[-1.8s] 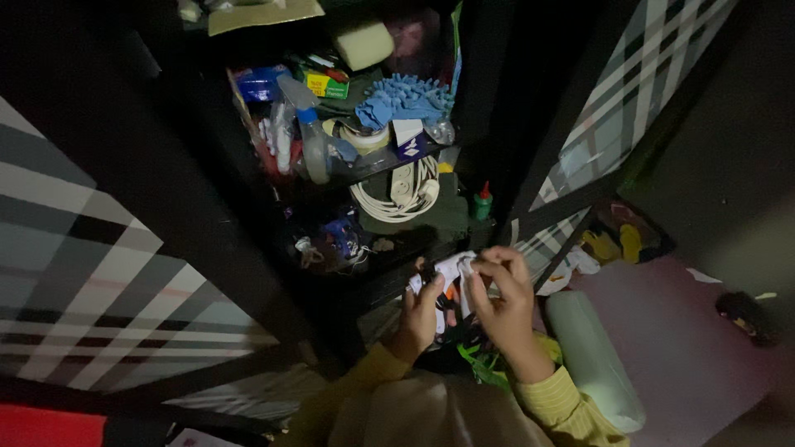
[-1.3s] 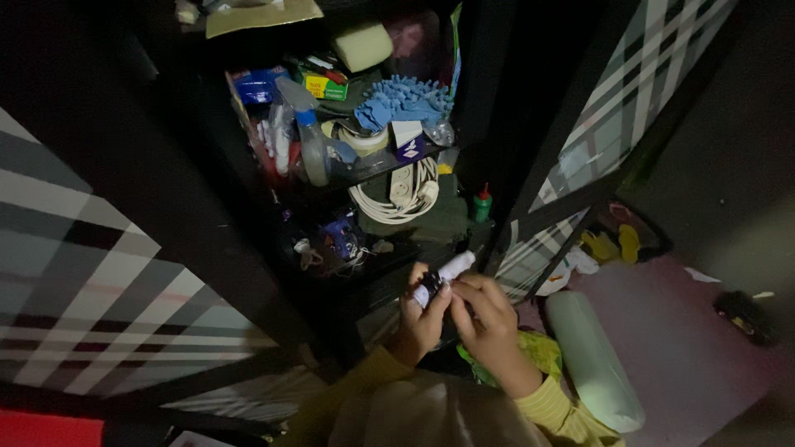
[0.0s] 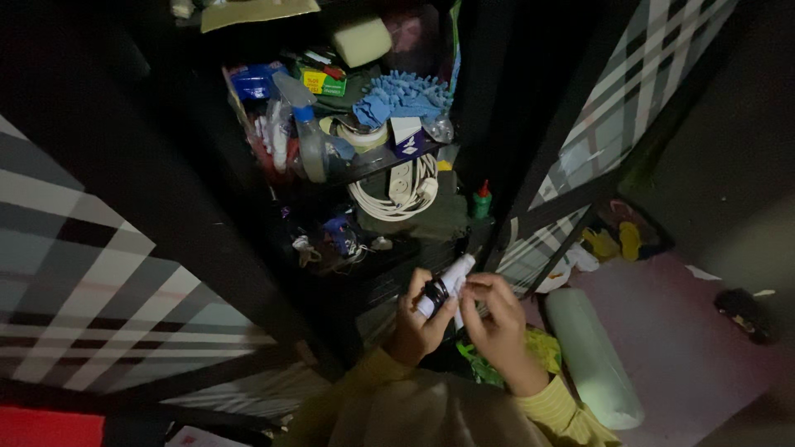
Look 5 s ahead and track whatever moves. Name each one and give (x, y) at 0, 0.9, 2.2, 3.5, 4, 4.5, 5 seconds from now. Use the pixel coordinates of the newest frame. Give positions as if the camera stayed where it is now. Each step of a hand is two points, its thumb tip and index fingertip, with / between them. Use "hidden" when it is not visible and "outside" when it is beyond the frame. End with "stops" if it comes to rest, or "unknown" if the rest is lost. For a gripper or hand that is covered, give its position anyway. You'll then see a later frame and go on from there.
white glue gun with black cord: (443, 284) (445, 287) (435, 291) (435, 289) (430, 288) (427, 289) (428, 296)
left hand: (455, 298)/(438, 291) (456, 299)/(442, 294) (448, 302)/(432, 300) (445, 303)/(430, 299) (439, 300)/(424, 295) (437, 303)/(421, 299) (436, 307)/(421, 300)
right hand: (464, 292)/(468, 287) (463, 290)/(470, 287) (458, 294)/(460, 287) (452, 300)/(457, 295) (446, 300)/(449, 295) (446, 300)/(450, 293) (452, 292)/(453, 287)

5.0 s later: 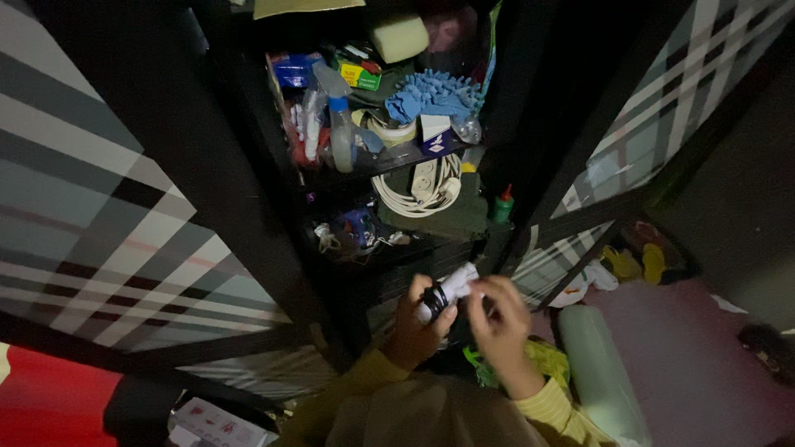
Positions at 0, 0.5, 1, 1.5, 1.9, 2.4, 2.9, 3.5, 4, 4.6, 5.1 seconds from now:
white glue gun with black cord: (443, 292) (444, 287) (439, 285) (441, 283) (443, 284) (441, 285) (444, 279) (444, 284) (449, 298) stops
crumpled white tissue: (467, 281) (476, 273) (480, 281) (481, 286) (472, 282) (491, 280) (463, 277) (457, 289) (462, 289) (479, 276) (475, 273)
left hand: (452, 304)/(436, 295) (448, 299)/(437, 294) (427, 274)/(454, 299) (431, 278)/(455, 290) (435, 279)/(457, 301) (429, 277)/(456, 287) (452, 291)/(441, 289) (455, 300)/(438, 296) (465, 318)/(444, 297) (471, 339)/(449, 300) (471, 341)/(442, 290)
right hand: (468, 290)/(471, 285) (485, 280)/(488, 274) (491, 285)/(489, 268) (480, 289)/(489, 275) (474, 287)/(479, 277) (500, 279)/(503, 271) (468, 284)/(468, 273) (467, 290)/(465, 282) (475, 287)/(473, 280) (485, 283)/(483, 275) (478, 282)/(476, 273)

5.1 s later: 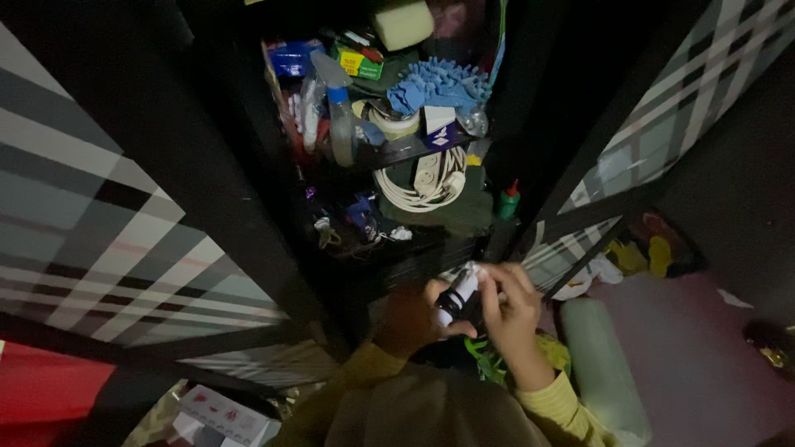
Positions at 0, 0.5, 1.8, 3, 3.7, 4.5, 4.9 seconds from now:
white glue gun with black cord: (456, 297) (449, 298) (451, 311) (452, 313) (456, 302) (484, 264) (512, 261)
crumpled white tissue: (478, 271) (473, 279) (460, 299) (462, 293) (475, 278) (511, 242) (542, 243)
left hand: (473, 339)/(444, 287) (467, 332)/(441, 289) (458, 318)/(455, 306) (441, 304)/(444, 299) (447, 309)/(439, 289) (460, 239)/(496, 257) (460, 262)/(466, 272)
right hand: (481, 280)/(479, 271) (479, 283)/(478, 276) (473, 298)/(470, 289) (471, 293)/(471, 283) (485, 279)/(487, 272) (520, 243)/(510, 235) (553, 245)/(548, 240)

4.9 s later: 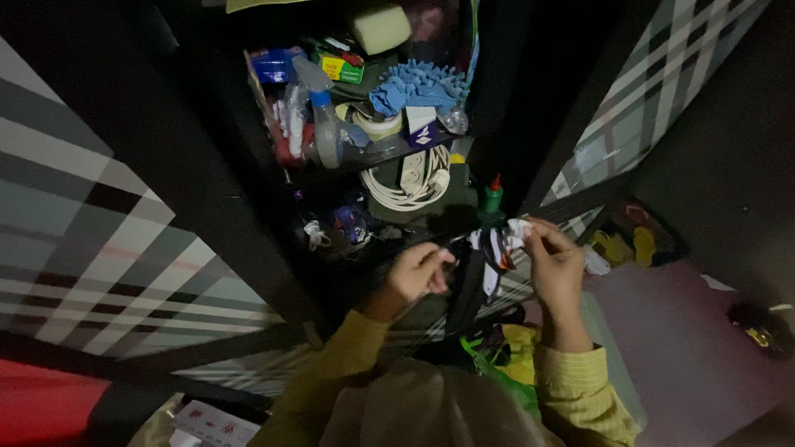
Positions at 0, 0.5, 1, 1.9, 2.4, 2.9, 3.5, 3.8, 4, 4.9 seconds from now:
white glue gun with black cord: (491, 250) (526, 226) (502, 237) (482, 251) (545, 256) (562, 291) (570, 280) (545, 319) (550, 316) (569, 298)
crumpled white tissue: (518, 231) (568, 222) (536, 234) (524, 247) (579, 260) (612, 287) (605, 287) (596, 320) (610, 322) (596, 303)
left hand: (441, 254)/(448, 263) (429, 295)/(437, 312) (466, 358)/(477, 364) (454, 274)/(456, 246) (497, 293)/(503, 288) (504, 269)/(516, 254) (520, 318)/(537, 330) (486, 261)/(505, 263) (494, 302)/(503, 291) (530, 325)/(547, 334)
right hand: (529, 232)/(523, 227) (580, 227)/(574, 220) (545, 237)/(540, 231) (533, 250)/(529, 240) (589, 261)/(584, 256) (619, 293)/(616, 281) (616, 296)/(615, 287) (607, 322)/(601, 312) (615, 327)/(610, 312) (610, 310)/(607, 303)

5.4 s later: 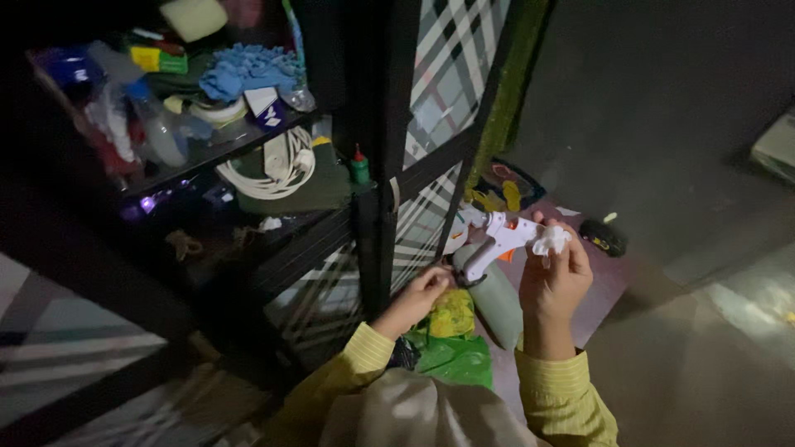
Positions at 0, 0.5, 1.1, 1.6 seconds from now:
white glue gun with black cord: (503, 236) (470, 256) (357, 255) (328, 274)
crumpled white tissue: (550, 240) (499, 247) hidden hidden
left hand: (444, 276)/(451, 270) (454, 274)/(452, 257) (348, 264)/(362, 263) (318, 278)/(332, 280)
right hand: (557, 240)/(550, 229) (506, 246)/(500, 241) (421, 200)/(418, 203) (387, 183)/(399, 186)

